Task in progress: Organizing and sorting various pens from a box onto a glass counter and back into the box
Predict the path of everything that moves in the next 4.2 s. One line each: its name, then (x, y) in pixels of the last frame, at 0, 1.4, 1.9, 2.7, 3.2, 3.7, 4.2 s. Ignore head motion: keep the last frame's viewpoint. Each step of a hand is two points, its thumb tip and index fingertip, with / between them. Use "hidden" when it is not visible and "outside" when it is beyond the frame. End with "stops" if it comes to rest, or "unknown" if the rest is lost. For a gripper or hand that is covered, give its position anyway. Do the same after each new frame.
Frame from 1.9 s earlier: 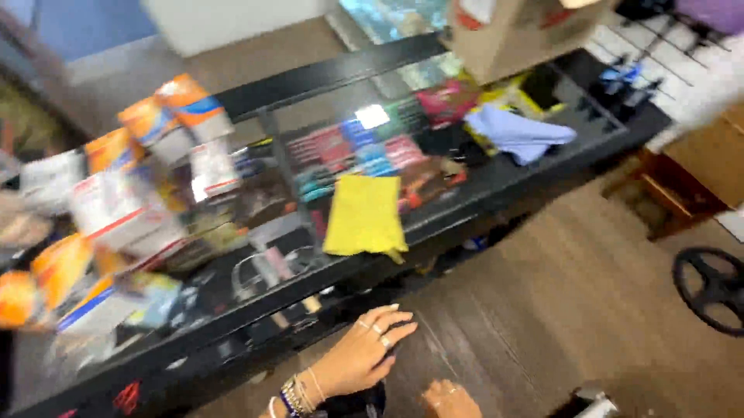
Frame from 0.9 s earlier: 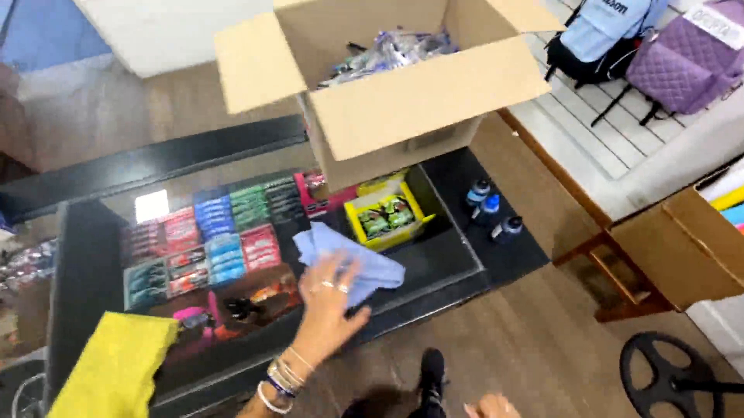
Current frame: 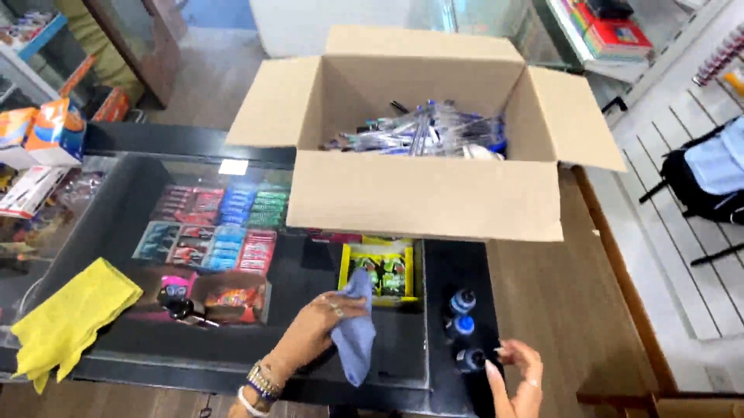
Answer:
yellow cloth: (72, 322) (72, 322) (72, 322) (72, 322) (72, 322) (102, 308) (235, 329)
light blue cloth: (355, 326) (372, 288) stops
small ink bottle with black cap and light blue label: (463, 302) (444, 322) outside outside hidden hidden hidden
small ink bottle with blue cap: (460, 327) (444, 344) outside outside outside hidden hidden
small dark ink bottle with black cap: (470, 360) (511, 360) (400, 399) outside outside hidden hidden
brown spray bottle with black top: (180, 308) (180, 308) (180, 308) (180, 308) (180, 308) (181, 318) (438, 318)
left hand: (336, 324)/(369, 313) (456, 354)/(452, 324) outside outside outside (96, 317)/(77, 286) (224, 324)/(240, 302)
right hand: (490, 366)/(511, 343) (484, 352)/(504, 349) (406, 398)/(390, 387) outside outside (160, 323)/(177, 299) (414, 318)/(432, 307)

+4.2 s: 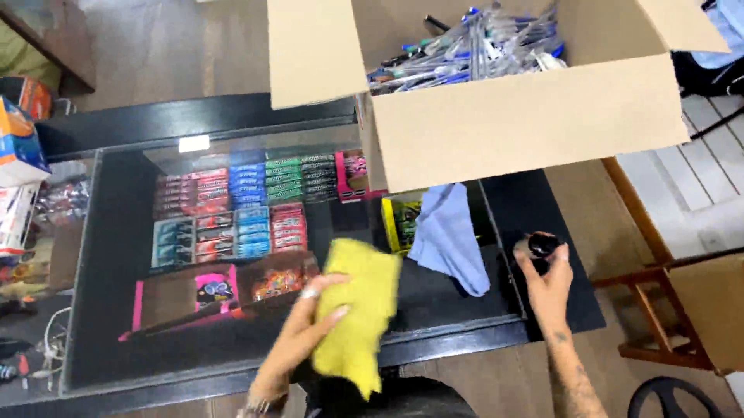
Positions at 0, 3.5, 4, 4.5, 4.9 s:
yellow cloth: (356, 311) outside outside hidden hidden
light blue cloth: (449, 238) hidden outside (642, 360) (441, 400)
brown spray bottle with black top: (541, 247) hidden hidden (525, 242) (525, 242)
left hand: (345, 310)/(348, 283) outside outside (707, 412)/(685, 379) outside/(447, 397)

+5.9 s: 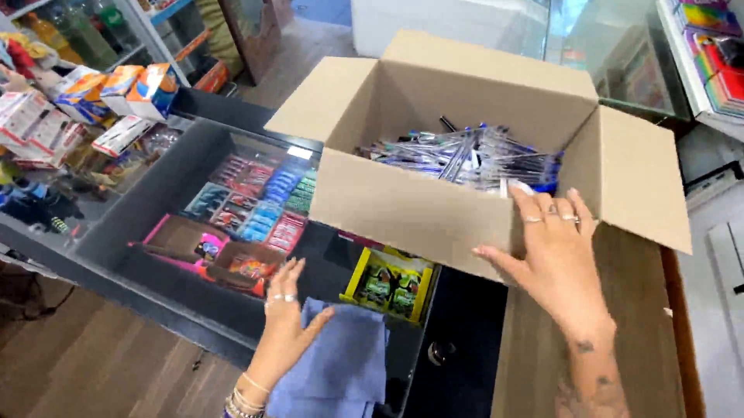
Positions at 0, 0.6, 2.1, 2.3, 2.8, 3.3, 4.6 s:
colorful packet with red oval item: hidden (518, 200) (536, 180) (515, 192) (521, 110) (345, 255) (322, 263)
bunch of clear pens: (482, 157) (482, 157) (482, 157) (482, 157) (482, 157) (482, 157) (520, 179)
left hand: (332, 309)/(304, 262) (333, 242)/(319, 203) (526, 154)/(488, 175) (502, 164)/(476, 169) (478, 112)/(476, 122) (313, 204)/(314, 213) (514, 221)/(516, 150)
right hand: (472, 251)/(511, 187) (469, 240)/(506, 243) (465, 248)/(505, 249) (465, 251)/(505, 255) (465, 252)/(507, 259) (471, 252)/(515, 258) (466, 265)/(499, 270)

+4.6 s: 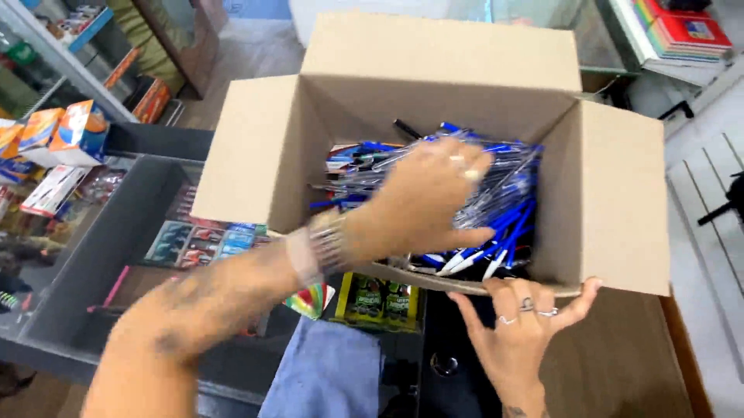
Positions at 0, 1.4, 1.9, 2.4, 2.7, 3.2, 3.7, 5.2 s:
open cardboard box of pens: (432, 180) (441, 180) (436, 180) (432, 167) (425, 175) (421, 171) (433, 177) (447, 200)
bunch of clear pens: (494, 186) (516, 95) (407, 57) (129, 153) (169, 247) (206, 251) (183, 254) hidden
bunch of blue and clear pens: hidden hidden (384, 202) (384, 202) (384, 202) (384, 202) (384, 202) (424, 185)
left hand: (496, 236)/(486, 159) (494, 139)/(494, 97) (432, 7)/outside (115, 134)/(107, 131) (187, 219)/(182, 220) (230, 233)/(196, 208) (135, 154)/(105, 129) (414, 214)/(420, 165)
right hand: (454, 287)/(489, 289) (451, 278)/(486, 272) (452, 271)/(489, 262) (454, 260)/(513, 251) (464, 271)/(515, 249) (466, 278)/(511, 261) (458, 287)/(510, 286) (463, 310)/(492, 310)

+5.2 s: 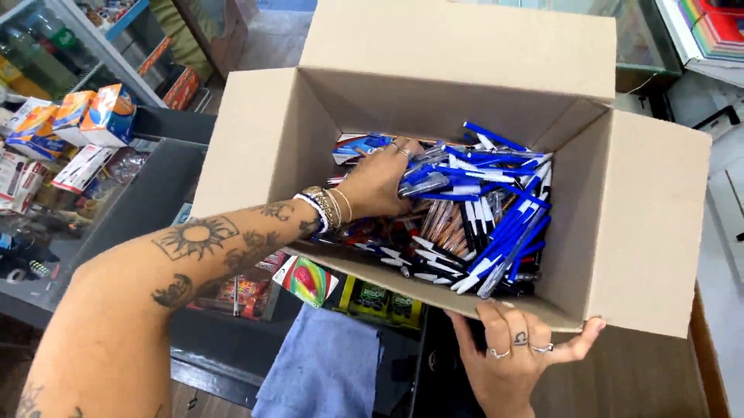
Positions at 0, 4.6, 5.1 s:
open cardboard box of pens: (444, 192) (475, 151) (420, 170)
bunch of blue and clear pens: (424, 176) (134, 235) (149, 233)
left hand: (412, 205)/(421, 155) (175, 221)/(162, 193) outside/(317, 375)
right hand: (452, 305)/(482, 307) (561, 242)/(521, 243) (435, 281)/(487, 232)

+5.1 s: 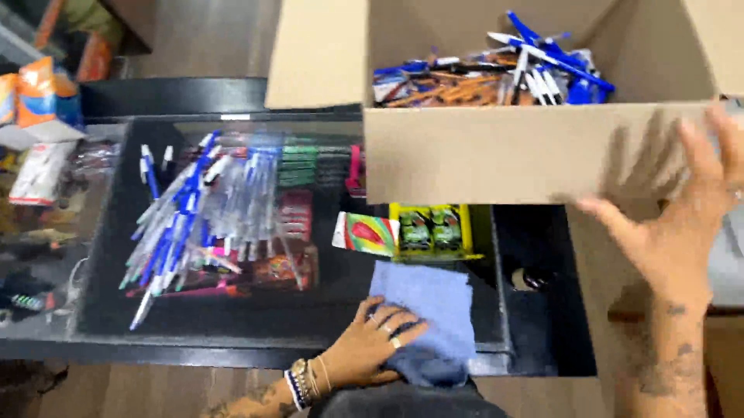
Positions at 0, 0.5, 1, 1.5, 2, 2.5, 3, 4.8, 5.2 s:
light blue cloth: (423, 319) (468, 325) (524, 292) (524, 292) (524, 292) (524, 292) (489, 309) (309, 316) (309, 316)
brown spray bottle with black top: (529, 280) (519, 273) outside outside (529, 253) (539, 306) (544, 337) (368, 311) (368, 311)
open cardboard box of pens: (511, 87) (511, 87) (496, 64) (495, 89) (527, 124) (549, 137) stops
colorful packet with red oval item: (366, 235) (366, 235) (366, 235) (366, 235) (366, 235) (366, 235) (366, 235) outside outside
bunch of blue and clear pens: (174, 226) (174, 226) (174, 226) (174, 226) (174, 226) (174, 226) (174, 226) (174, 226) (176, 207)
left hand: (402, 380)/(427, 324) (454, 367)/(474, 324) (444, 188)/(463, 100) (425, 121)/(411, 71) (441, 44)/outside (434, 76)/(433, 13) (497, 352)/(496, 317) (73, 297)/(54, 271) (190, 240)/(185, 206)
right hand: (580, 196)/(683, 122) (497, 276)/(509, 266) outside (692, 152)/(685, 150) (523, 228)/(513, 195) (578, 329)/(535, 324) (538, 318)/(531, 319) unknown

